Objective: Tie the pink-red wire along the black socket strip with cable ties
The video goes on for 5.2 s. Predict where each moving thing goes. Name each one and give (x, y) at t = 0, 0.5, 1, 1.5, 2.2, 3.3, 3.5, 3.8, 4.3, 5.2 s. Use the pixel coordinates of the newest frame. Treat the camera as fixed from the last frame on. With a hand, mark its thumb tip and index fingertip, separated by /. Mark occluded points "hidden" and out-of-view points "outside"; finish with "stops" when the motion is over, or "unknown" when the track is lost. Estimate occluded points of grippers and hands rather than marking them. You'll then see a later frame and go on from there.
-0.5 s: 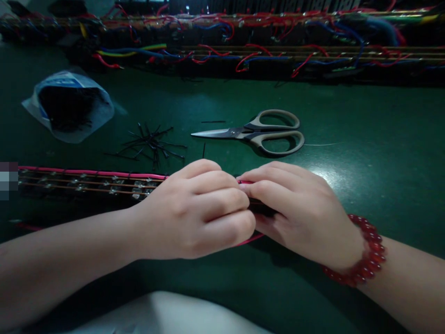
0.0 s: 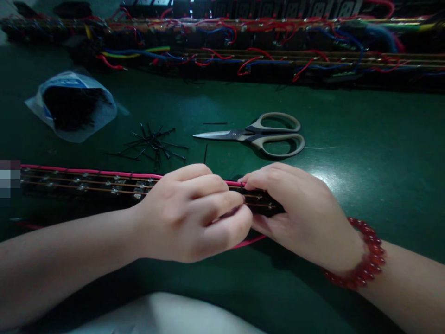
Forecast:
black socket strip with copper rails: (147, 189) (146, 191) (143, 190) (139, 192) (141, 190) (137, 190) (139, 192) stops
pink-red wire: (210, 181) (209, 183) (208, 182) (206, 182) (207, 182) (205, 182) (207, 189) (207, 197) stops
black cable tie: hidden hidden hidden (218, 196) (245, 162) (246, 166) (253, 177) (253, 178) (254, 180) (257, 177)
left hand: (236, 216)/(248, 215) (244, 217)/(242, 219) (236, 215)/(243, 215) (229, 183)/(235, 189) (223, 177)/(233, 170) (229, 188)/(239, 185) (232, 199)/(241, 199) (235, 201)/(242, 204) (235, 202)/(244, 207) (231, 225)/(242, 206)
right hand: (243, 199)/(243, 190) (241, 197)/(242, 189) (242, 200)/(242, 196) (238, 204)/(239, 194) (236, 203)/(238, 186) (251, 173)/(244, 163) (244, 188)/(244, 188) (239, 197)/(247, 193) (241, 192)/(248, 191) (245, 188)/(251, 189)

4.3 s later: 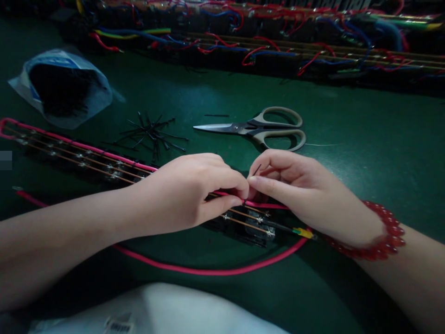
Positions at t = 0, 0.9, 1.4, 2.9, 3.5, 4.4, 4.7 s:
black socket strip with copper rails: (140, 181) (140, 182) (140, 182) (129, 185) (122, 180) (144, 182) (139, 181)
pink-red wire: (210, 191) (210, 190) (210, 190) (206, 171) stops
black cable tie: (255, 173) (259, 170) (260, 170) (245, 150) stops
left hand: (236, 195)/(245, 200) (230, 217)/(242, 199) (234, 214)/(245, 200) (227, 194)/(232, 159) (208, 195)/(201, 172) (185, 160)/(193, 160) (149, 135)/(163, 120)
right hand: (243, 185)/(250, 184) (246, 182)/(253, 182) (248, 183)/(257, 184) (249, 192)/(247, 176) (242, 190)/(245, 176) (246, 190)/(245, 178) (249, 190)/(246, 178)

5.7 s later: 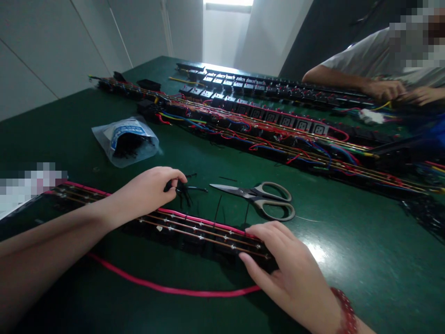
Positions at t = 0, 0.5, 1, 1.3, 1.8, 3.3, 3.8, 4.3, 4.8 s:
black cable tie: hidden hidden hidden (191, 188) (192, 189) (198, 183) (248, 242) (253, 244) (274, 239)
left hand: (175, 187)/(185, 182) (174, 187)/(182, 187) (175, 188)/(181, 187) (180, 188)/(182, 189) (182, 188)/(181, 191) (186, 188)/(186, 194) (226, 240)/(224, 247) (229, 244)/(224, 250) (231, 252)/(225, 251)
right hand: (246, 250)/(245, 237) (246, 249)/(245, 237) (246, 251)/(246, 238) (245, 250)/(245, 237) (245, 250)/(245, 237) (244, 251)/(243, 237) (267, 244)/(259, 243) (262, 247)/(263, 243) (282, 240)/(276, 235)

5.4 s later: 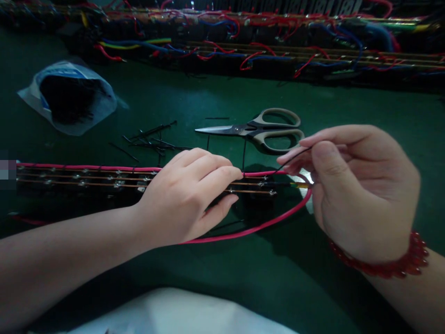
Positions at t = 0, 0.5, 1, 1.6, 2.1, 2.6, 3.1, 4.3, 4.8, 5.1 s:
black cable tie: (293, 158) (290, 154) (295, 153) (293, 164) (293, 168) (291, 168) (286, 171) (254, 178) (249, 189) (248, 195)
left hand: (231, 193)/(239, 177) (239, 250)/(227, 242) (231, 229)/(236, 226) (221, 196)/(219, 191) (224, 199)/(237, 171) (237, 203)/(237, 173) (235, 196)/(232, 177) (233, 196)/(239, 174) (238, 196)/(238, 173) (238, 200)/(238, 174)
right hand: (314, 145)/(304, 141) (298, 140)/(294, 145) (304, 139)/(298, 145) (300, 161)/(292, 157) (294, 165)/(288, 173) (296, 162)/(287, 163) (298, 161)/(292, 162) (263, 174)/(251, 173) (256, 178)/(244, 179) (256, 179)/(243, 180)

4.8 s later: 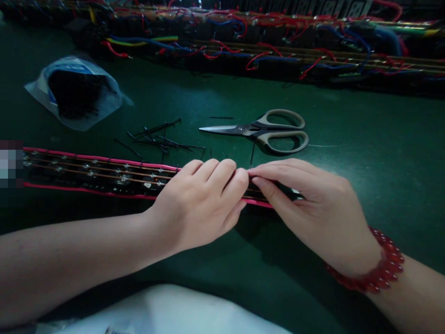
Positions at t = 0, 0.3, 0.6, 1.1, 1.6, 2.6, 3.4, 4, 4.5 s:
black cable tie: (250, 189) (249, 195) (250, 216) (247, 208) (248, 206) (250, 201) stops
left hand: (239, 196)/(240, 173) (239, 199)/(240, 174) (244, 201)/(239, 173) stops
right hand: (258, 179)/(246, 179) (257, 180)/(245, 180) (258, 180)/(244, 181) (258, 183)/(243, 186) (253, 195)/(241, 192) (256, 195)/(251, 191) (256, 197)/(249, 194) (254, 197)/(253, 203) (256, 201)/(247, 202)

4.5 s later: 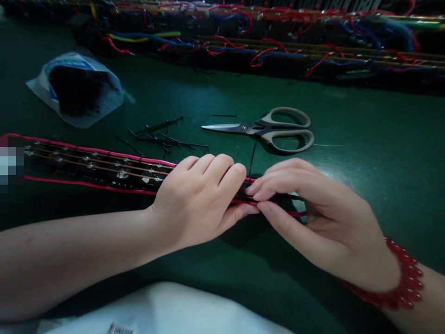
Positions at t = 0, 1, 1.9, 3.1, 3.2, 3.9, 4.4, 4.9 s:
left hand: (249, 201)/(236, 177) (250, 203)/(236, 177) (248, 203)/(236, 176) (248, 201)/(236, 175) (247, 203)/(236, 175) (245, 197)/(236, 176) (241, 192)/(235, 174) (250, 229)/(262, 228)
right hand: (262, 201)/(253, 202) (254, 207)/(255, 207) (261, 198)/(257, 195) (260, 207)/(249, 214) (262, 206)/(251, 212) (257, 203)/(249, 205) (255, 203)/(247, 205) (257, 220)/(251, 221)

